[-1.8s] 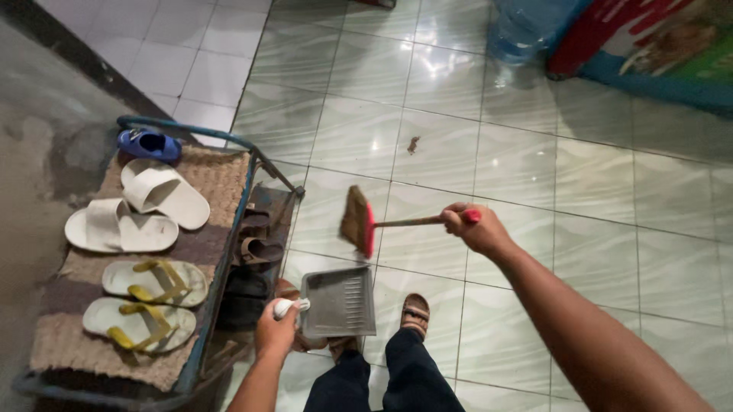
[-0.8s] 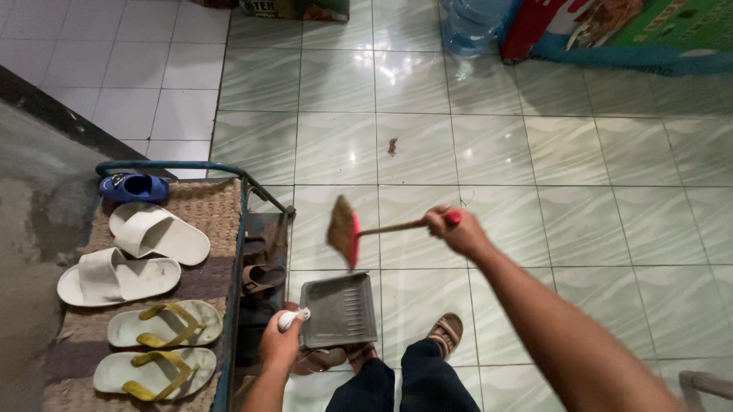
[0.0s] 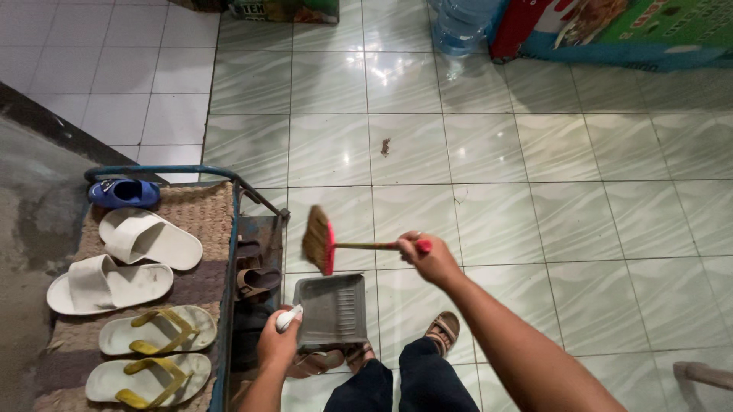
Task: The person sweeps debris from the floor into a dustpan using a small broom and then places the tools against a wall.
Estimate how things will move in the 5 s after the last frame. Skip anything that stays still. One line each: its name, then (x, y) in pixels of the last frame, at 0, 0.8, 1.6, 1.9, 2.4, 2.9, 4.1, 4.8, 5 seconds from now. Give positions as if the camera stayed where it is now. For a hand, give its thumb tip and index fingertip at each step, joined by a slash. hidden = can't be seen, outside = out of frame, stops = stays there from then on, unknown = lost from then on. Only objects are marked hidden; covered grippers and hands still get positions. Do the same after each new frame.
small broom with red head and straw bristles: (330, 244) (368, 244) (408, 254) (427, 304) (521, 303) outside (584, 363) (502, 293) (472, 239)
gray dustpan with white handle: (330, 309) (324, 309) (332, 315) (337, 322) (374, 350) (384, 382) (394, 359) (366, 267) (352, 250)
left hand: (299, 316)/(284, 312) (294, 312)/(279, 314) (295, 319)/(283, 321) (301, 329)/(286, 330) (333, 353)/(319, 352) (314, 393)/(303, 393) (343, 358)/(326, 357) (332, 260)/(315, 257) (325, 249)/(309, 246)
right hand: (399, 239)/(397, 243) (449, 238)/(446, 242) (492, 258)/(491, 258) (510, 282)/(507, 287) (574, 343)/(567, 330) (554, 406)/(542, 400) (713, 407)/(699, 403) (519, 264)/(520, 271) (512, 236)/(506, 242)

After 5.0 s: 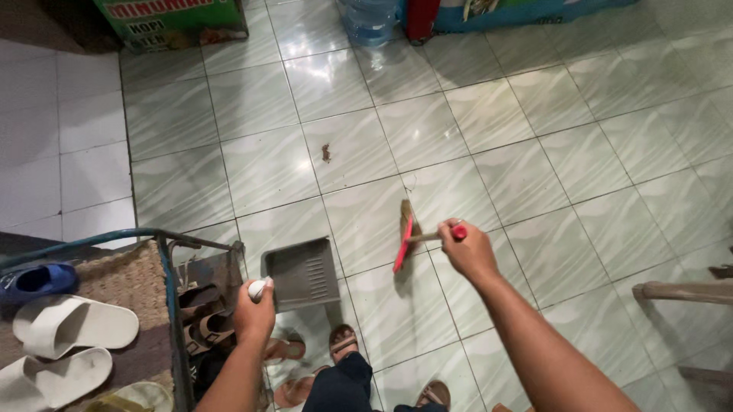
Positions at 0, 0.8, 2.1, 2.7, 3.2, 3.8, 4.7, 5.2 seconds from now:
small broom with red head and straw bristles: (408, 238) (422, 247) (390, 207) (370, 184) (368, 245) (383, 165) (385, 183) (378, 155)
gray dustpan with white handle: (300, 275) (302, 288) (291, 283) (290, 249) (291, 223) (311, 212) (322, 186) (298, 178)
left hand: (270, 282)/(256, 282) (265, 290)/(250, 291) (262, 290)/(249, 293) (229, 273)/(216, 287) (242, 268)/(238, 285) (253, 248)/(247, 267) (245, 214)/(243, 230) (220, 207)/(215, 222)
right hand: (442, 227)/(440, 233) (419, 225)/(431, 230) (424, 195)/(426, 201) (451, 141)/(450, 150) (430, 205)/(428, 213) (439, 122)/(437, 131) (438, 138)/(432, 144) (439, 130)/(432, 133)

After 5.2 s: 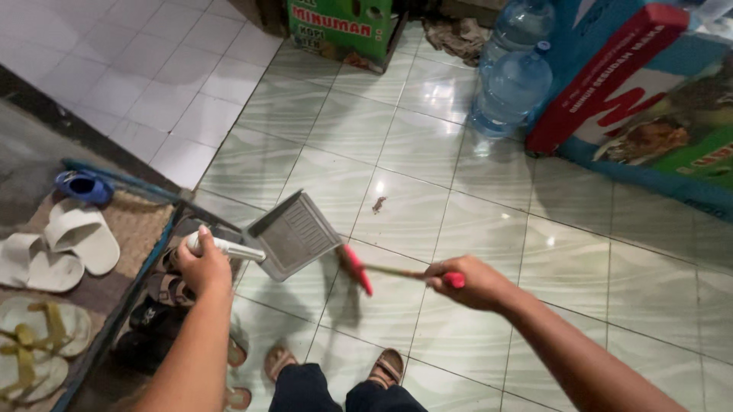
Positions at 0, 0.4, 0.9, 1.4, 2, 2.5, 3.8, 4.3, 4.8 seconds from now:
small broom with red head and straw bristles: (359, 267) (343, 272) (348, 208) (407, 287) (338, 226) (369, 225) (405, 326) outside outside
gray dustpan with white handle: (292, 235) (283, 235) (268, 229) (267, 227) (278, 236) (270, 236) (290, 241) (342, 286) (406, 363)
left hand: (203, 226)/(197, 232) (213, 215)/(207, 221) (232, 208)/(224, 210) (244, 220)/(241, 222) (252, 222)/(248, 221) (250, 223)/(245, 222) (280, 228)/(275, 224) (325, 268)/(324, 258) (392, 325)/(384, 315)
right hand: (430, 284)/(425, 279) (415, 280)/(413, 278) (428, 242)/(432, 245) (448, 308)/(459, 310) (374, 221)/(376, 230) (441, 259)/(435, 267) (510, 410)/outside outside outside

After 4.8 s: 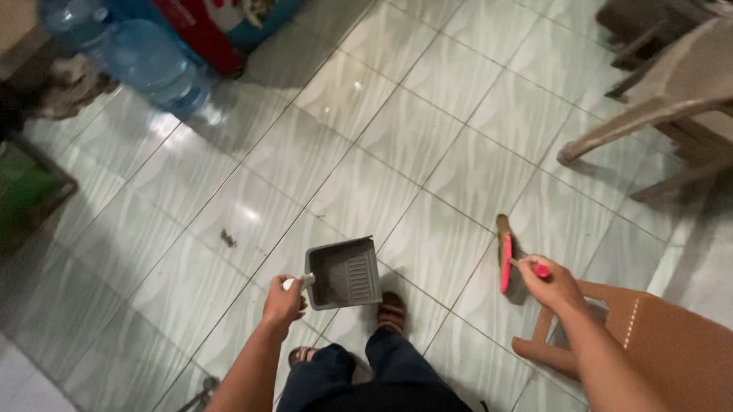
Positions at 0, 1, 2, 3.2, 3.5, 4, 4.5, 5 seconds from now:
small broom with red head and straw bristles: (507, 259) (539, 290) (488, 264) (490, 268) (511, 264) (569, 257) (596, 249) (659, 230)
gray dustpan with white handle: (341, 274) (345, 264) (359, 255) (426, 234) (470, 220) (529, 203) (580, 218) (654, 185)
left hand: (302, 278)/(295, 280) (326, 265)/(316, 268) (335, 259)/(326, 260) (501, 266)/(463, 236) (570, 253)/(525, 219) (634, 232)/(606, 197) (677, 177)/(669, 165) outside
right hand: (519, 264)/(520, 264) (567, 295)/(565, 298) (555, 284)/(546, 289) (519, 274)/(519, 267) (584, 263)/(583, 259) (684, 252)/(669, 253) outside outside

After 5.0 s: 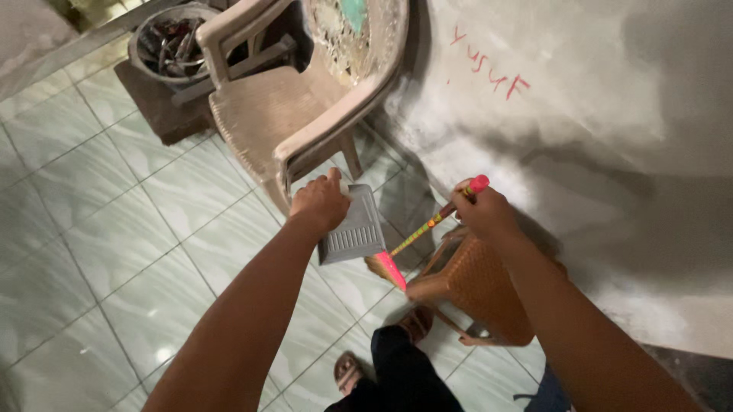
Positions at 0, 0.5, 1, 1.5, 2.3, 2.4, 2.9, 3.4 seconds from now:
small broom with red head and straw bristles: (394, 254) (428, 211) (435, 204) stops
gray dustpan with white handle: (350, 227) (378, 199) (389, 197) (402, 185) (395, 190) (397, 189) (393, 183) (393, 183)
left hand: (348, 198)/(335, 181) (384, 147)/(393, 135) (402, 146)/(408, 139) (417, 139)/(426, 133) (433, 139)/(437, 119) (433, 138)/(435, 117) (443, 207)/(439, 203) (475, 259)/(464, 252)
right hand: (455, 195)/(455, 196) (495, 159)/(493, 167) (498, 146)/(503, 154) (498, 136)/(498, 151) (474, 156)/(488, 163) (476, 157)/(490, 166) (509, 209)/(514, 219) (546, 288)/(547, 300)

